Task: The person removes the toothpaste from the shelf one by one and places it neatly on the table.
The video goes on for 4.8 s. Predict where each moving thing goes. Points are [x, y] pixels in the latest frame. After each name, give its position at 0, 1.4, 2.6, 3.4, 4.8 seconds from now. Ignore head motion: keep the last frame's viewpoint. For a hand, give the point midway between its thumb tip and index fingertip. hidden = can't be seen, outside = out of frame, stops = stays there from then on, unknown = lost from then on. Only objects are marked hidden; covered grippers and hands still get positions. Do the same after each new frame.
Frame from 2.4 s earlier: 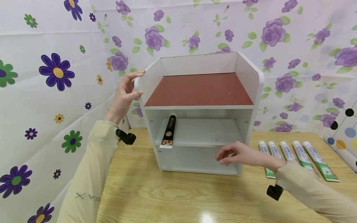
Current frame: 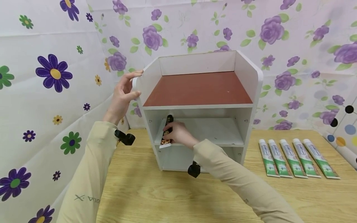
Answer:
black toothpaste tube: [167, 131] [180, 141] [204, 161] [238, 170] [288, 162]
right hand: [162, 134] [182, 142] [210, 157] [244, 165] [292, 159]

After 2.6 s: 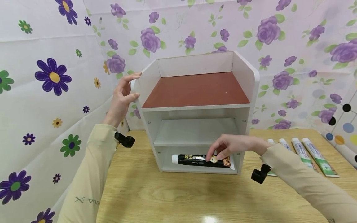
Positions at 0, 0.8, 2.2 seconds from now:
black toothpaste tube: [202, 161] [236, 169] [286, 162]
right hand: [209, 157] [243, 165] [290, 158]

